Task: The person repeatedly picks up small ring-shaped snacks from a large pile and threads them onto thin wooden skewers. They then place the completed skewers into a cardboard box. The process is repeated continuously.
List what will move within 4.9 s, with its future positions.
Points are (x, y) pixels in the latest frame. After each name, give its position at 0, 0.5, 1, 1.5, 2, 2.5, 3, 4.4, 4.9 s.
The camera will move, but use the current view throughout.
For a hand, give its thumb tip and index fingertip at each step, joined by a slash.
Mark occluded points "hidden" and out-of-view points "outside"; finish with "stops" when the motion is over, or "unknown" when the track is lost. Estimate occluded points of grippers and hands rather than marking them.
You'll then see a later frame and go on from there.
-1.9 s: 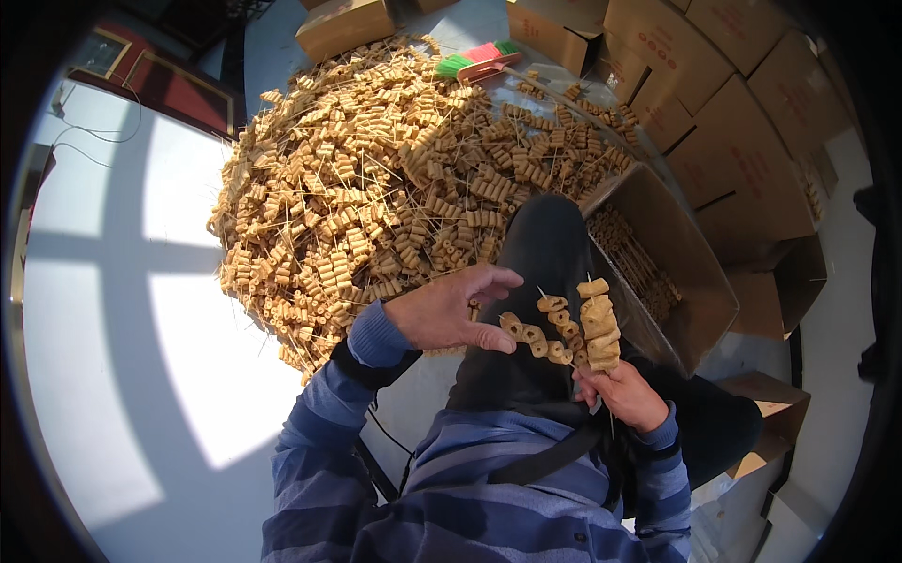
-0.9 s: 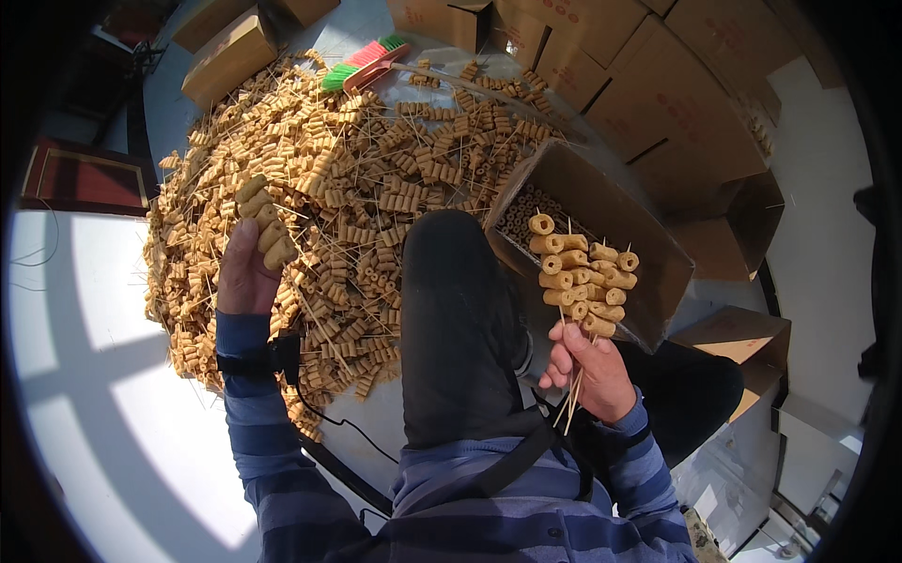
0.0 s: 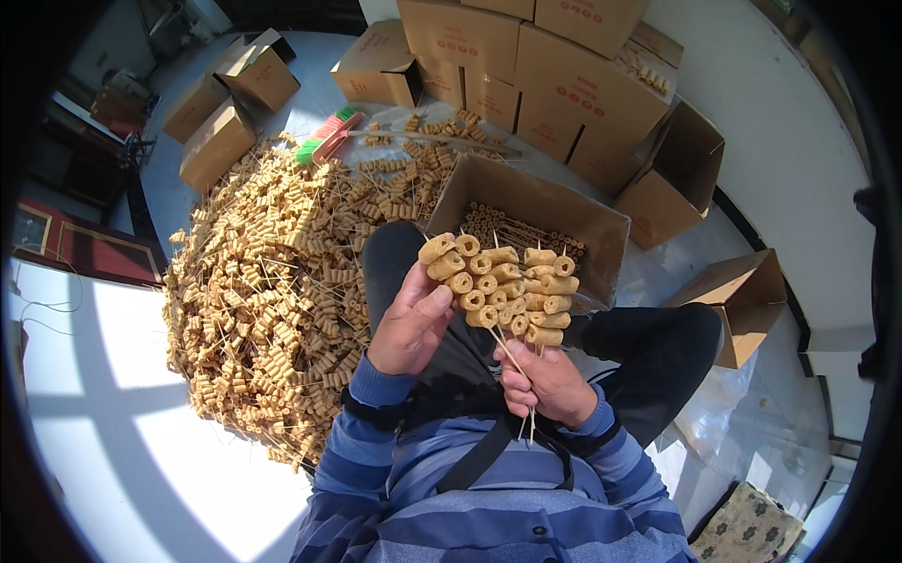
bunch of ring snack skewers: (503, 289) (499, 289) (496, 291) (501, 297) (494, 300) (476, 304) (474, 308) (464, 285) (465, 284)
left hand: (440, 284)/(450, 240) (423, 265)/(461, 244) (421, 270)/(445, 234) (444, 283)/(480, 248) (432, 289)/(486, 265) (425, 291)/(472, 267) (428, 298)/(472, 259) (429, 283)/(462, 254) (418, 284)/(459, 254)
right hand: (510, 339)/(499, 359) (504, 342)/(488, 357) (508, 336)/(487, 348) (508, 337)/(491, 355) (506, 337)/(488, 370) (541, 318)/(529, 328) (549, 323)/(559, 306) (497, 335)/(508, 311) (502, 319)/(487, 330)

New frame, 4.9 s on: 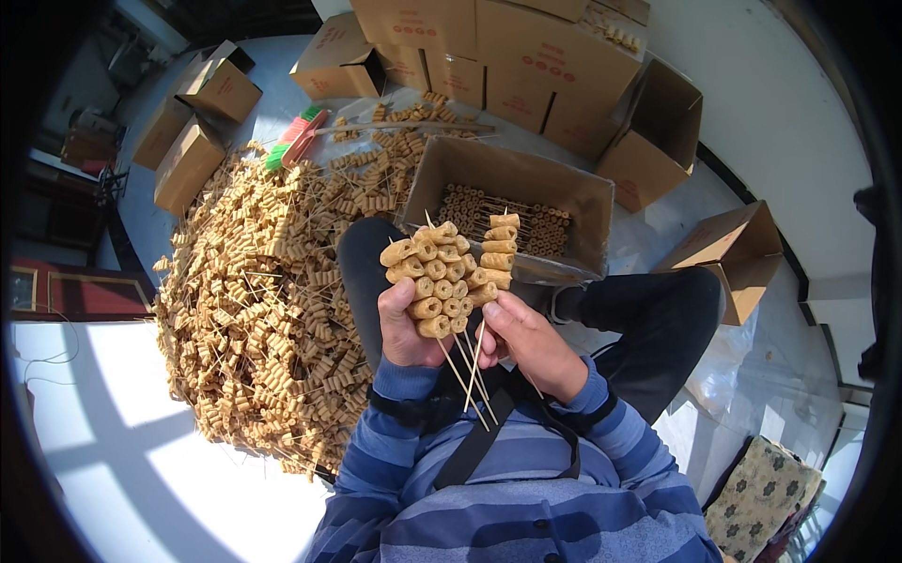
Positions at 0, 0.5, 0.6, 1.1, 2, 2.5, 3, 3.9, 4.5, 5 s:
bunch of ring snack skewers: (445, 273) (452, 273) (449, 272) (441, 272) (433, 274) (522, 163) (510, 237) (499, 260) (524, 263) hidden
left hand: (395, 281)/(436, 241) (413, 281)/(436, 230) (405, 278)/(444, 236) (380, 280)/(423, 233) (396, 269)/(448, 229) (525, 190)/(518, 123) (500, 255)/(523, 215) (493, 271)/(510, 239) (515, 250)/(513, 248) (476, 172)/(468, 151)
right hand: (489, 304)/(475, 318) (485, 308)/(476, 292) (487, 306)/(475, 295) (500, 302)/(482, 305) (479, 321)/(464, 321) (552, 312)/(532, 305) (553, 306)/(537, 290) (545, 309)/(536, 293) (537, 316)/(531, 308) (532, 313)/(527, 308)

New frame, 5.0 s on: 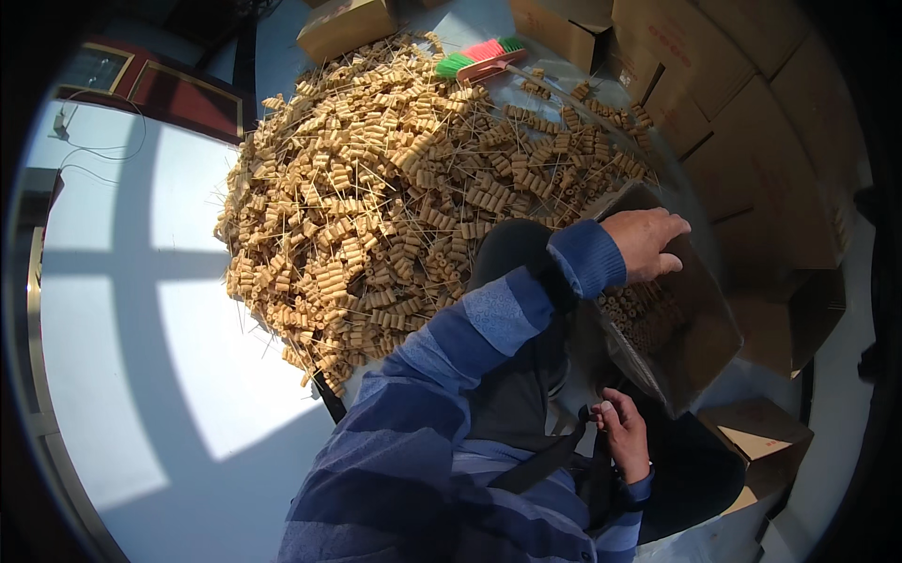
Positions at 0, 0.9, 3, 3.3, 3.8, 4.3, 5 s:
bunch of ring snack skewers: hidden hidden (601, 314) (572, 320) (589, 307) (656, 306) (629, 296)
left hand: (663, 259)/(667, 227) (401, 222)/(405, 210) (458, 342)/(479, 303) (517, 426)/(555, 418) (513, 451)/(550, 439) (396, 268)/(400, 257) (420, 270)/(421, 258)
right hand: (606, 405)/(603, 392) (566, 401)/(571, 394) (597, 366)/(534, 373) (566, 371)/(509, 355) (549, 380)/(526, 383) (629, 368)/(606, 377) (615, 359)/(597, 369)

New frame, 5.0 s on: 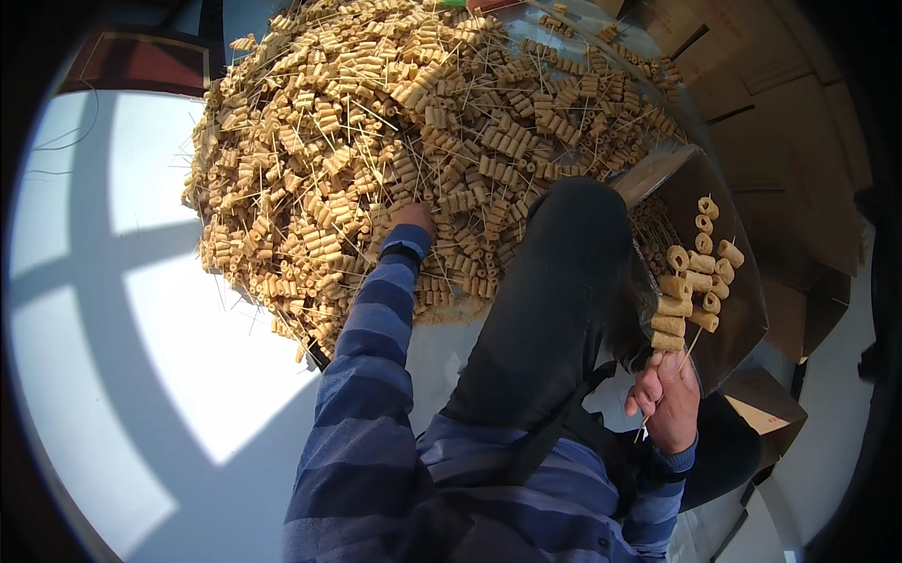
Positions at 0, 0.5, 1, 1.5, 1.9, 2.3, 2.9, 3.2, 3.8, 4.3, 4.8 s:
bunch of ring snack skewers: (693, 281) (666, 289) (661, 314) (665, 310) (666, 314) (657, 306) (628, 292) (674, 330) (708, 383) (685, 397) (676, 395)
left hand: (423, 222)/(423, 207) (362, 272)/(351, 273) (350, 225)/(356, 242) (353, 230)/(362, 236) (355, 203)/(362, 216) (365, 218)/(369, 226) (572, 351)/(569, 353) (615, 411)/(618, 384) (583, 325)/(638, 306) (644, 420)/(682, 345) (626, 414)/(657, 338)
right hand: (676, 350)/(655, 358) (649, 367)/(630, 376) (643, 391)/(626, 400) (637, 391)/(620, 397) (638, 390)/(623, 396) (632, 383)/(617, 390) (607, 382)/(584, 381) (628, 412)/(615, 412) (656, 440)/(633, 434) (651, 452)/(629, 455) (644, 458)/(621, 457)

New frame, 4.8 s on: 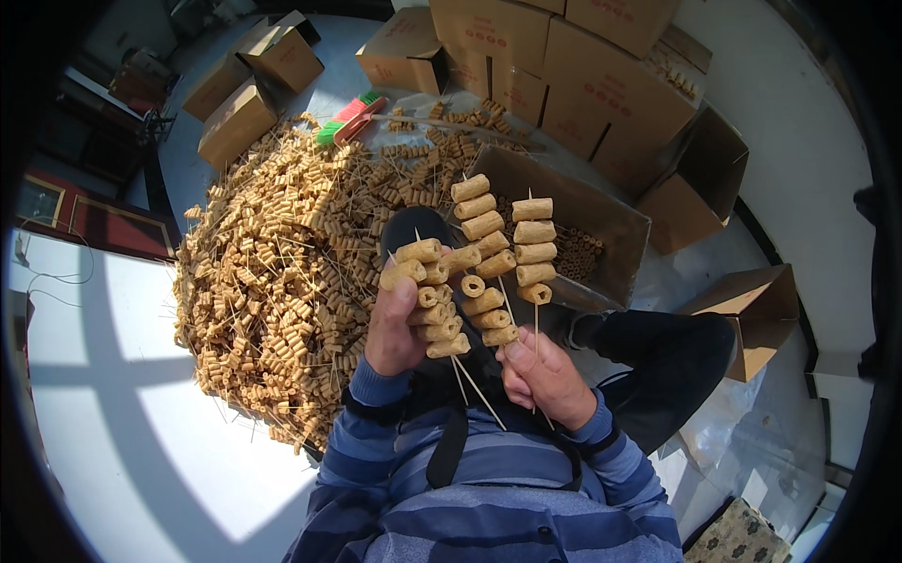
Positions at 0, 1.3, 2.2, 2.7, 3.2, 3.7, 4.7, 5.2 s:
bunch of ring snack skewers: (474, 270) (477, 266) (430, 268) (423, 290) (445, 295) (433, 302) (462, 284) (505, 272)
left hand: (396, 274)/(431, 245) (399, 276)/(452, 248) (369, 266)/(399, 209) (361, 274)/(414, 245) (389, 287)/(441, 253) (380, 287)/(456, 256) (437, 281)/(474, 244) (504, 297)/(512, 256)
right hand: (514, 343)/(502, 358) (499, 335)/(491, 340) (496, 350)/(484, 358) (490, 362)/(477, 369) (493, 350)/(486, 359) (484, 367)/(490, 363) (484, 360)/(530, 269) (492, 329)/(533, 258)

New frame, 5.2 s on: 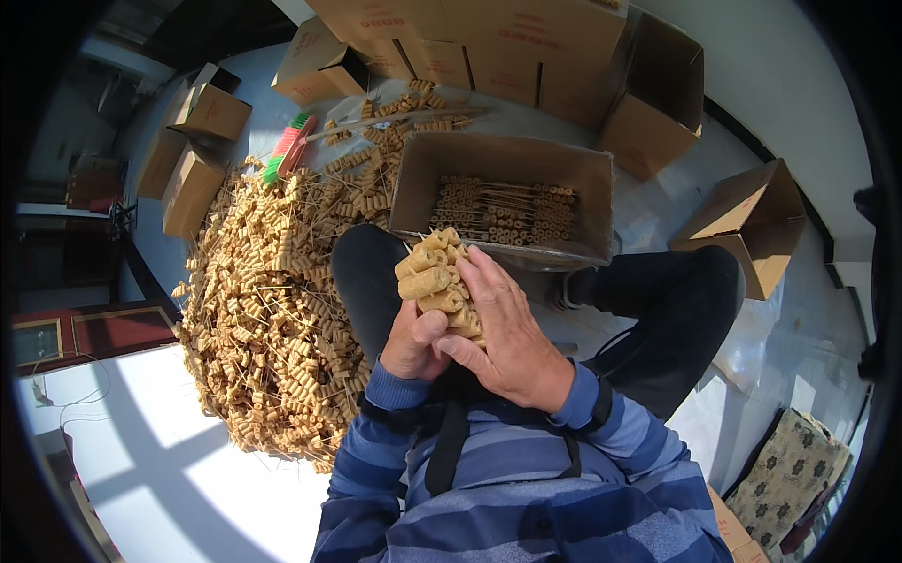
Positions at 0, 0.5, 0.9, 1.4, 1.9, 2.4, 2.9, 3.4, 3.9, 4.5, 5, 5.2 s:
bunch of ring snack skewers: (438, 281) (517, 179) (517, 190) (515, 197) (505, 201) (505, 200) hidden hidden hidden hidden hidden hidden
bunch of ring snack skewers: hidden hidden hidden hidden hidden hidden hidden hidden hidden (243, 346) (236, 340) (228, 335)
left hand: (435, 316)/(451, 254) (508, 214)/(509, 136) (509, 214)/(522, 163) (504, 206)/(522, 175) (504, 218)/(511, 177) (489, 209)/(500, 187) (470, 173)/(457, 148) (282, 400)/(288, 399) (241, 342)/(243, 367) (256, 356)/(265, 358) (277, 366)/(285, 365) (271, 369)/(283, 366)
right hand: (440, 348)/(465, 257) (525, 326)/(534, 275) (551, 319)/(548, 291) (551, 310)/(550, 283) (546, 316)/(542, 296) (540, 323)/(537, 304) (522, 326)/(516, 311) (490, 340)/(486, 333) (499, 337)/(497, 329) (496, 339)/(496, 332) (467, 324)/(463, 316) (404, 318)/(400, 311)

